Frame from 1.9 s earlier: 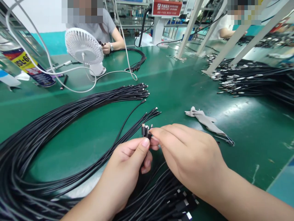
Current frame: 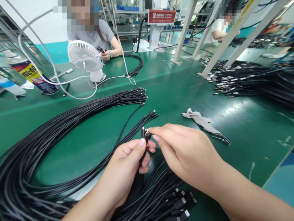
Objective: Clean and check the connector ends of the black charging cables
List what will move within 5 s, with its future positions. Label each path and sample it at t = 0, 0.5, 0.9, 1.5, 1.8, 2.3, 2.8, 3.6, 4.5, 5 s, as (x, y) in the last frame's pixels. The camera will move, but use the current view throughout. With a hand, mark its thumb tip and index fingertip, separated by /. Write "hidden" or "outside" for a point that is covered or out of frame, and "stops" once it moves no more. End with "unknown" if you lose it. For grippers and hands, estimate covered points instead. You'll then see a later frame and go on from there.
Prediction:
small bunch of black charging cables: (145, 136) (149, 138) (142, 135) (139, 134) (140, 135) stops
left hand: (150, 137)/(155, 148) (155, 141)/(160, 157) (154, 142)/(151, 157) (152, 142)/(152, 145) (153, 143)/(154, 145) (153, 143)/(152, 146) (153, 142)/(151, 145) (154, 143)/(151, 146) (153, 141)/(151, 146) (155, 143)/(150, 144)
right hand: (160, 137)/(149, 134) (158, 129)/(157, 138) (160, 128)/(155, 125) (160, 142)/(148, 140) (159, 141)/(149, 140) (160, 142)/(150, 140) (163, 143)/(149, 130) (160, 143)/(150, 139) (161, 141)/(148, 131) (156, 133)/(150, 139)

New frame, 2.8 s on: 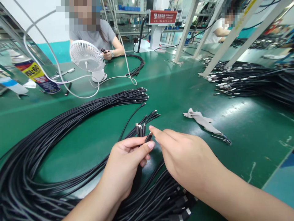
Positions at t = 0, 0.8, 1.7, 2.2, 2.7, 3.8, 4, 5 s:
grey cleaning cloth: (203, 121) (203, 121) (203, 121) (203, 121) (203, 121) (203, 121) (195, 111) (191, 104)
thin black pen-like tool: hidden hidden hidden (168, 135) (170, 134) (215, 149) (196, 149) (196, 149)
right hand: (165, 142)/(151, 129) (162, 142)/(152, 138) (163, 140)/(150, 130) (158, 132)/(152, 138) (162, 131)/(157, 136) (184, 131)/(190, 138) (186, 119)/(193, 124) (190, 93)/(186, 93)

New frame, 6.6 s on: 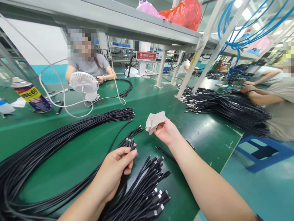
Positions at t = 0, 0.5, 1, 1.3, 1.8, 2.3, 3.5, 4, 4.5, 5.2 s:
small bunch of black charging cables: (130, 146) (130, 146) (130, 146) (128, 150) (131, 151) (130, 155) (130, 155) (129, 157) (129, 155) (130, 153)
grey cleaning cloth: (156, 121) (155, 124) (142, 141) (133, 148) (136, 146) (140, 146) (136, 151) (132, 151) (133, 152) (133, 147)
left hand: (140, 150)/(136, 155) (140, 150)/(136, 155) (140, 150)/(136, 156) (139, 154)/(135, 157) (139, 149)/(135, 160) (140, 156)/(138, 161) (144, 156)/(139, 162) (143, 158)/(142, 154) (141, 155)/(139, 153) (141, 152)/(135, 158)
right hand: (156, 115)/(155, 113) (157, 112)/(152, 116) (143, 130)/(140, 133) (129, 150)/(134, 150) (134, 140)/(137, 148) (132, 156)/(138, 150) (132, 149)/(139, 150) (131, 155)/(137, 151) (130, 156)/(137, 151) (135, 143)/(141, 147)

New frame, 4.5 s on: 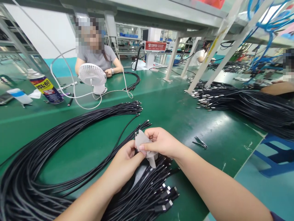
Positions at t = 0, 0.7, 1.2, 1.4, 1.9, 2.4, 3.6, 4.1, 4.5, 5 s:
small bunch of black charging cables: (137, 149) (138, 146) (141, 141) (141, 140) (141, 139) (140, 140) (141, 150) (136, 148) stops
grey cleaning cloth: (145, 146) (146, 141) (155, 128) (151, 131) (150, 133) (149, 143) (147, 145) (147, 144) (147, 143) (149, 144)
left hand: (149, 149)/(147, 147) (149, 146)/(142, 152) (145, 143)/(148, 151) (144, 142)/(148, 150) (144, 141)/(146, 151) (145, 140)/(144, 151) (144, 140)/(144, 153) (149, 142)/(144, 151) (150, 142)/(144, 150) (151, 145)/(146, 151)
right hand: (138, 150)/(145, 145) (143, 137)/(149, 141) (153, 120)/(152, 127) (151, 124)/(145, 127) (147, 129)/(144, 132) (146, 130)/(142, 138) (140, 147)/(145, 145) (141, 150)/(149, 143) (141, 145)/(144, 144) (143, 139)/(144, 141)

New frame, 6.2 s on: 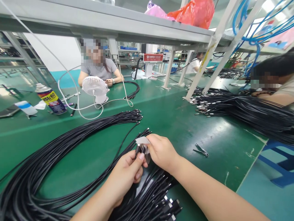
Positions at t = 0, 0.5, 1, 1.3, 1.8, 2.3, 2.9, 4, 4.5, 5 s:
small bunch of black charging cables: (141, 152) (135, 153) (136, 153) (136, 154) (137, 156) (137, 154) (140, 154) (136, 154) stops
grey cleaning cloth: (144, 144) (147, 152) (149, 155) (148, 151) (148, 153) (147, 151) (146, 143) (149, 156) (146, 152) (149, 158)
left hand: (148, 152)/(145, 164) (149, 154)/(139, 162) (147, 158)/(140, 165) (146, 153)/(142, 162) (147, 158)/(144, 170) (145, 156)/(142, 167) (148, 157)/(145, 167) (149, 157)/(144, 162) stops
right hand: (148, 142)/(148, 148) (142, 144)/(142, 148) (141, 148)/(146, 150) (140, 147)/(143, 149) (143, 147)/(150, 150) (146, 146)/(152, 150) (147, 138)/(147, 144) (141, 154)/(143, 153) (144, 147)/(147, 151) (141, 156)/(141, 154)

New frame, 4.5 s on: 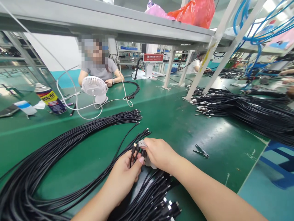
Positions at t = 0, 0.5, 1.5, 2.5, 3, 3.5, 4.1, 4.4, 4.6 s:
small bunch of black charging cables: (137, 154) (136, 154) (133, 153) (133, 154) (137, 153) (137, 153) (135, 148) stops
grey cleaning cloth: (146, 152) (148, 158) (147, 159) (148, 156) (149, 159) (145, 149) (146, 144) stops
left hand: (148, 156)/(142, 161) (148, 158)/(144, 161) (149, 160)/(141, 163) (148, 159)/(139, 163) (148, 159)/(141, 163) (146, 156)/(141, 163) (144, 152)/(144, 161) stops
right hand: (143, 147)/(146, 152) (140, 156)/(140, 154) (139, 159)/(140, 158) (139, 151)/(145, 151) (141, 148)/(146, 152) (149, 147)/(147, 152) (145, 136)/(141, 139) (146, 134)/(140, 139) (144, 140)/(144, 143)

